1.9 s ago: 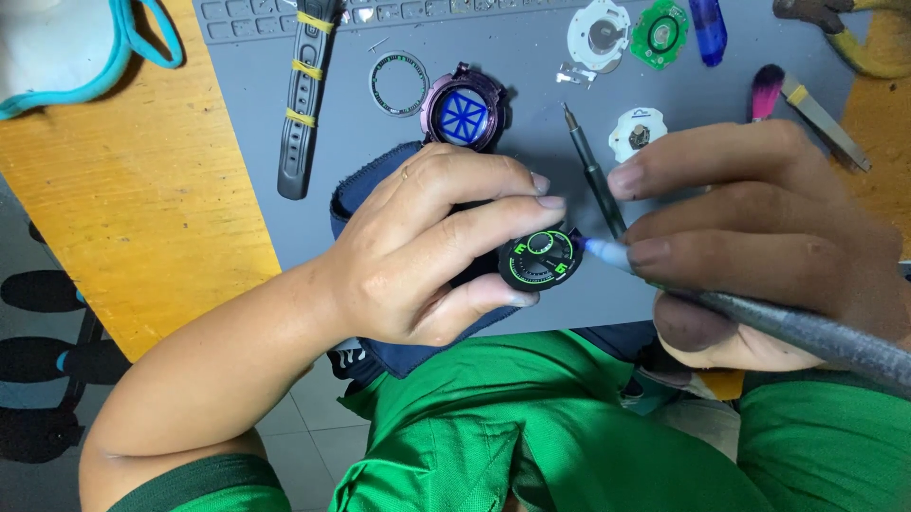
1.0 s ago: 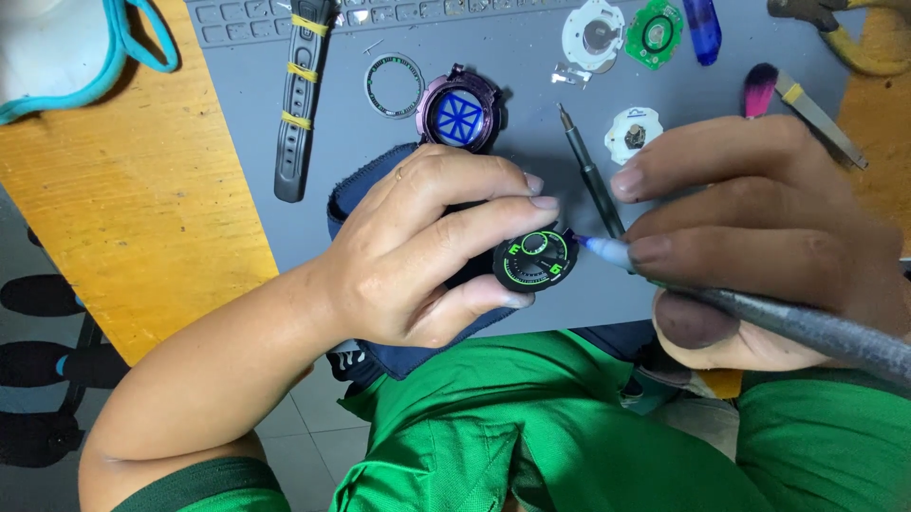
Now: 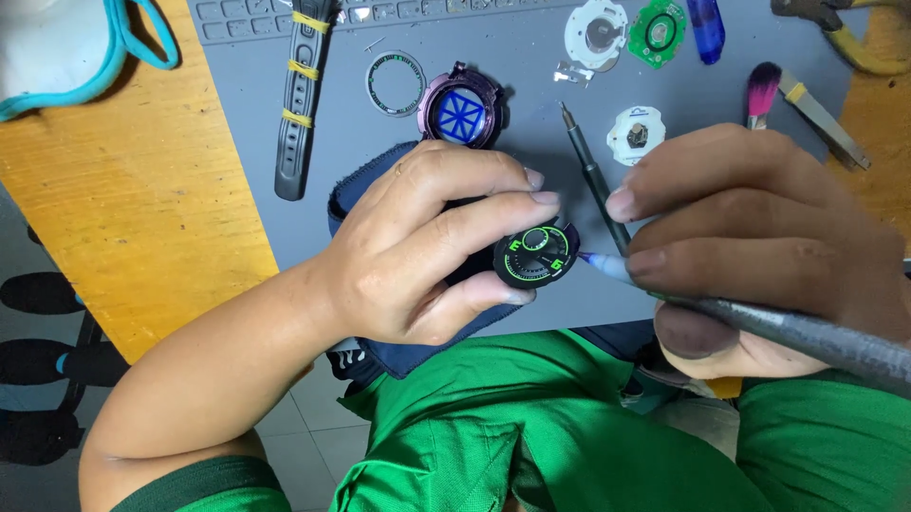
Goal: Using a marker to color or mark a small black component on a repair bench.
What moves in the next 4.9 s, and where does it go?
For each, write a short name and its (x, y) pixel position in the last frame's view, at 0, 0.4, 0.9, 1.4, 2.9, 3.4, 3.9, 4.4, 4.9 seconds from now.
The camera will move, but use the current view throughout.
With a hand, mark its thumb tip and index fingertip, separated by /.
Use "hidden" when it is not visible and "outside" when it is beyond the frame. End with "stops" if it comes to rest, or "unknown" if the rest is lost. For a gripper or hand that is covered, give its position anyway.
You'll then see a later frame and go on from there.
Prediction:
black watch dial with green markings: (537, 255) (537, 255) (533, 252) (531, 250) (530, 243) (530, 243) stops
blue and silver marker: (764, 323) (762, 324) (763, 322) (762, 325) (743, 340) stops
left hand: (510, 292)/(540, 199) (514, 293)/(543, 198) (509, 290)/(532, 195) (513, 290)/(527, 193) (517, 283)/(523, 184) (513, 283)/(521, 187) (513, 282)/(519, 182) (513, 282)/(517, 177) (515, 279)/(514, 178)
right hand: (661, 335)/(642, 261) (654, 338)/(634, 263) (660, 333)/(649, 260) (657, 327)/(645, 256) (640, 350)/(628, 266) (639, 336)/(625, 264) (635, 329)/(629, 265) (637, 335)/(624, 266) (644, 346)/(627, 268)

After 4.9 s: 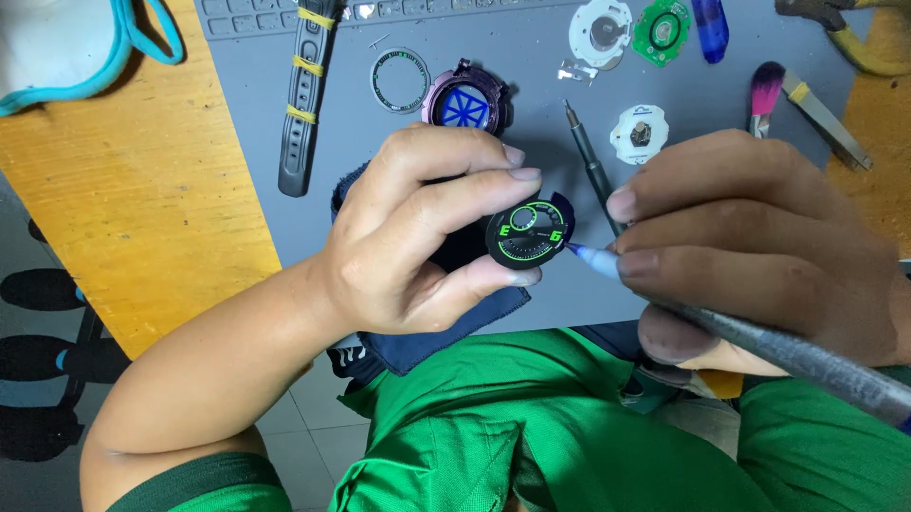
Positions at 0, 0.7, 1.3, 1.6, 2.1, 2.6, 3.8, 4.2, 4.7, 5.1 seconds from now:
blue and silver marker: (746, 337) (737, 345) (733, 345) (740, 337) (736, 347) (769, 342) (690, 192) (690, 196) (756, 303) (757, 297)
left hand: (518, 275)/(517, 174) (518, 277)/(518, 175) (524, 274)/(519, 178) (521, 274)/(514, 174) (521, 275)/(515, 176) (527, 274)/(501, 188) (547, 259)/(518, 176) (550, 273)/(523, 197) (547, 271)/(510, 189) (534, 270)/(515, 185)
right hand: (645, 343)/(629, 265) (637, 353)/(619, 270) (638, 348)/(624, 273) (634, 338)/(628, 266) (636, 346)/(630, 275) (682, 330)/(689, 275) (581, 221)/(619, 145) (583, 222)/(623, 149) (651, 324)/(644, 244) (663, 300)/(647, 254)

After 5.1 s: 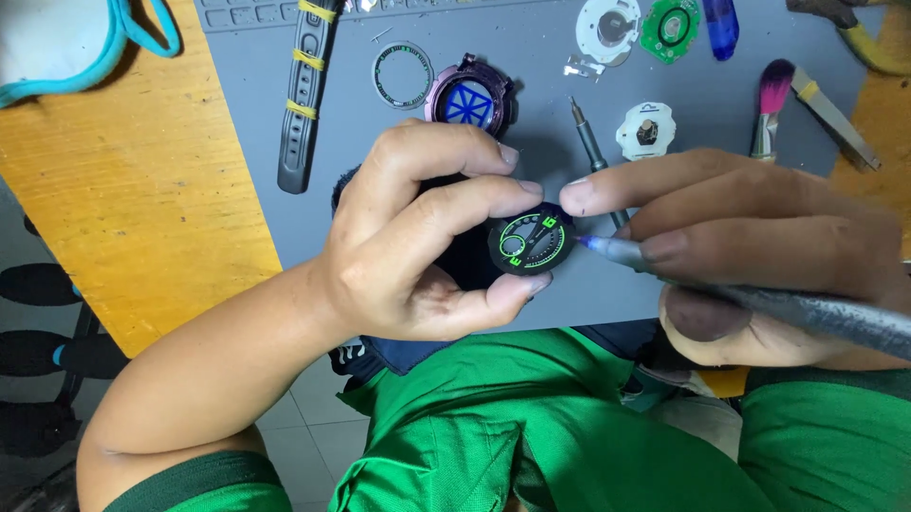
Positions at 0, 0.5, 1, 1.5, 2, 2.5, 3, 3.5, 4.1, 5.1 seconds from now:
blue and silver marker: (769, 303) (759, 313) (742, 322) (738, 323) (737, 326) (736, 327) (735, 329) (735, 331) (757, 309) (756, 319)
right hand: (670, 304)/(656, 257) (648, 303)/(633, 267) (633, 329)/(621, 268) (631, 324)/(624, 270) (632, 327)/(621, 272) (636, 334)/(616, 270) (631, 336)/(618, 274) (634, 329)/(619, 275) (649, 327)/(650, 260) (649, 321)/(641, 257)

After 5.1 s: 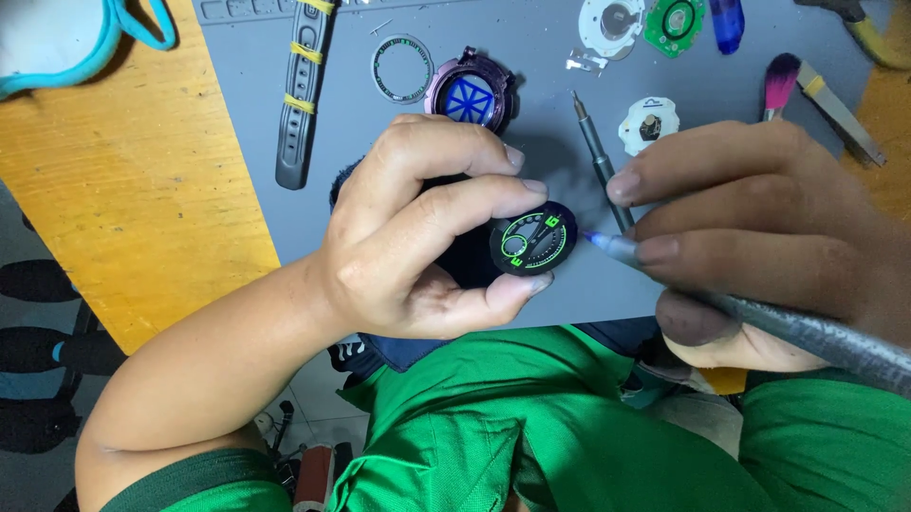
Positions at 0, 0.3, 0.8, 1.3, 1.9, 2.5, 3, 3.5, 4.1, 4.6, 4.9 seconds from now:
blue and silver marker: (766, 316) (765, 311) (763, 321) (753, 332) (747, 338) (744, 343) (756, 321) (752, 324) (762, 324) stops
left hand: (536, 273)/(524, 186) (539, 272)/(527, 184) (542, 279)/(524, 191) (544, 277)/(520, 190) (549, 274)/(521, 193) stops
right hand: (655, 317)/(647, 252) (652, 313)/(650, 245) (659, 329)/(647, 253) (637, 335)/(632, 260) (636, 335)/(624, 264) (624, 337)/(619, 272) (636, 324)/(642, 254) (638, 330)/(637, 259) (652, 332)/(649, 253) (638, 339)/(631, 264) (655, 341)/(644, 266)

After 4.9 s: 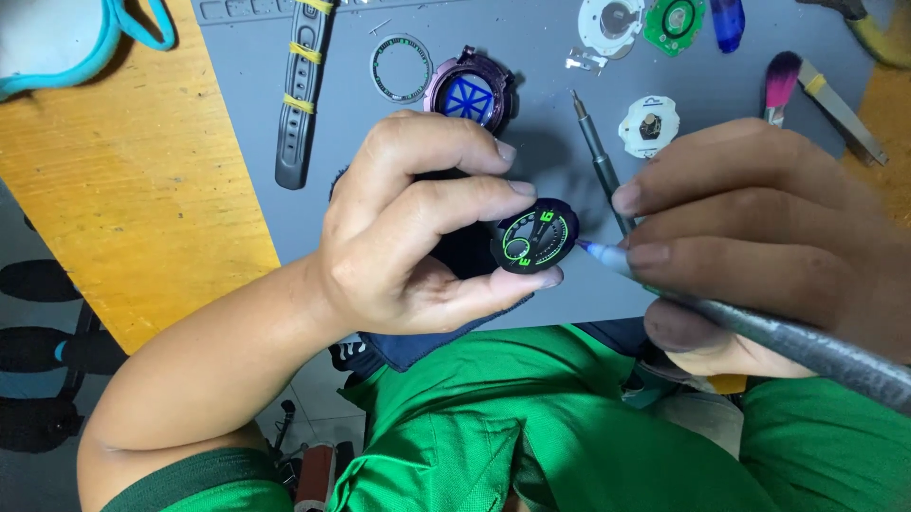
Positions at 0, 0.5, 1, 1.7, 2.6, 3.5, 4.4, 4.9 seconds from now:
black watch dial with green markings: (535, 236) (526, 239) (452, 268) (527, 230) (532, 226) stops
blue and silver marker: (757, 327) (705, 203) (579, 222) (822, 312) (778, 329) (765, 340) (766, 333) (763, 345)
left hand: (551, 276)/(514, 191) (556, 280)/(494, 200) (488, 306)/(402, 232) (544, 273)/(508, 177) (543, 264)/(517, 172) (550, 264)/(524, 172) stops
right hand: (653, 338)/(641, 263) (586, 218)/(592, 168) (495, 252)/(484, 202) (708, 318)/(703, 253) (647, 323)/(643, 249) (644, 343)/(621, 268) (643, 332)/(625, 259) (639, 346)/(622, 271)

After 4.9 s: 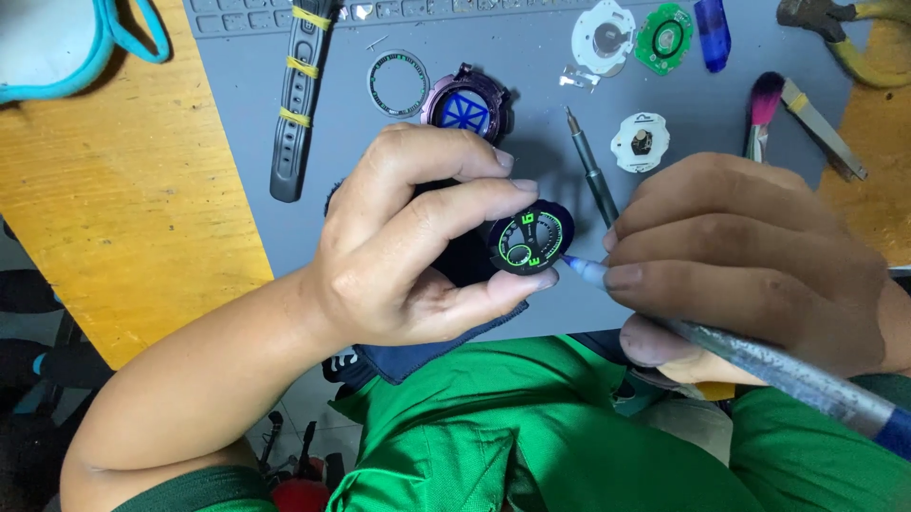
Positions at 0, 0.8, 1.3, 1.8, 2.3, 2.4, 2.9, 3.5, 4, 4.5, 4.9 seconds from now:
black watch dial with green markings: (531, 238) (525, 253) (531, 258) (544, 241) (523, 230) stops
blue and silver marker: (737, 348) (700, 204) (670, 238) (689, 211) (766, 304) (753, 295) (733, 307) (735, 311) (742, 312) (734, 315) (732, 311)
left hand: (544, 277)/(519, 189) (551, 302)/(497, 207) (546, 290)/(498, 223) (543, 268)/(539, 198) (532, 264)/(516, 182) (530, 260)/(515, 181) (526, 264)/(515, 181) (528, 263)/(520, 185) stops
right hand: (625, 350)/(609, 280) (602, 242)/(624, 160) (569, 280)/(574, 209) (578, 261)/(583, 178) (675, 284)/(670, 248) (670, 280)/(657, 229) (622, 286)/(619, 240) (629, 303)/(628, 253) (641, 302)/(631, 252) (634, 309)/(621, 251) (629, 302)/(618, 253)

